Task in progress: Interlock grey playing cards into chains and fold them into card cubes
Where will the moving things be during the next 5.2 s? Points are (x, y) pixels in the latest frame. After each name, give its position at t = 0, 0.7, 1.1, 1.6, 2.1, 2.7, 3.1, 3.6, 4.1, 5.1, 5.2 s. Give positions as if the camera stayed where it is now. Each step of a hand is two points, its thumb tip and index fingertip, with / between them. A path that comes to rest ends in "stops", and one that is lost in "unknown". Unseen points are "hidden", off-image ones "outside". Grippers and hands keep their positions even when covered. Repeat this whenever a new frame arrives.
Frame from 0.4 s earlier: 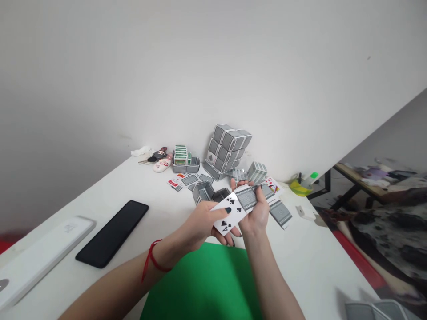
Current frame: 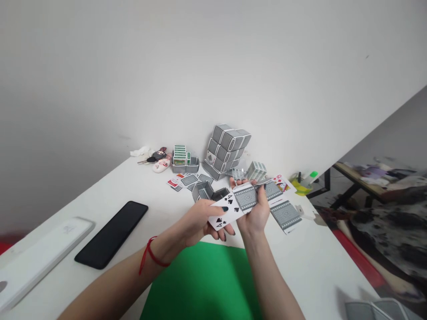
left hand: (226, 216)/(230, 220) (228, 204)/(231, 217) (225, 205)/(227, 214) (228, 202)/(228, 213) (221, 195)/(218, 210) (222, 195)/(220, 209) (229, 202)/(227, 221) (226, 204)/(225, 221) stops
right hand: (262, 184)/(256, 185) (259, 185)/(254, 185) (262, 186)/(256, 185) (254, 185)/(247, 184) (249, 186)/(246, 184) (251, 187)/(247, 185) (256, 185)/(253, 183) stops

